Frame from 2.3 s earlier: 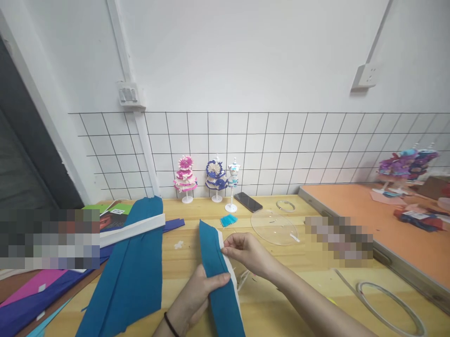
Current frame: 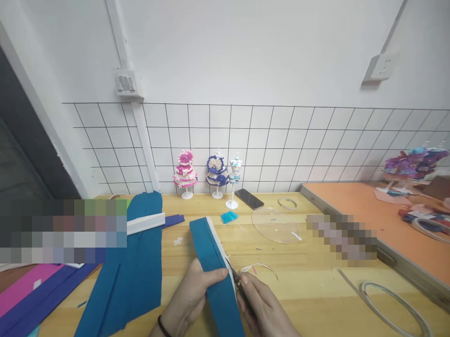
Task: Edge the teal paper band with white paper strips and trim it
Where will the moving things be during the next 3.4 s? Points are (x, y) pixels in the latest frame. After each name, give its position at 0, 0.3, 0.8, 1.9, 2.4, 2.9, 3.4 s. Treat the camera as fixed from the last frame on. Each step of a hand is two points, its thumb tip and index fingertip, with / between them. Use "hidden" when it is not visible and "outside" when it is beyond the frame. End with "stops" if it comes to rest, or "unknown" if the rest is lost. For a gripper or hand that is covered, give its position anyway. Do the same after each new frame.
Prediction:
yellow-handled scissors: (243, 292) (242, 291) (242, 285) stops
left hand: (231, 269)/(230, 256) (234, 270)/(232, 257) (237, 269)/(234, 259) (237, 268)/(235, 259) (238, 267)/(236, 260) (237, 267)/(234, 257) (228, 258)/(224, 251)
right hand: (240, 274)/(244, 301) (240, 273)/(243, 298) (243, 274)/(242, 296) (242, 273)/(244, 295) (242, 272)/(244, 294) (244, 270)/(235, 285) (243, 275)/(234, 266)

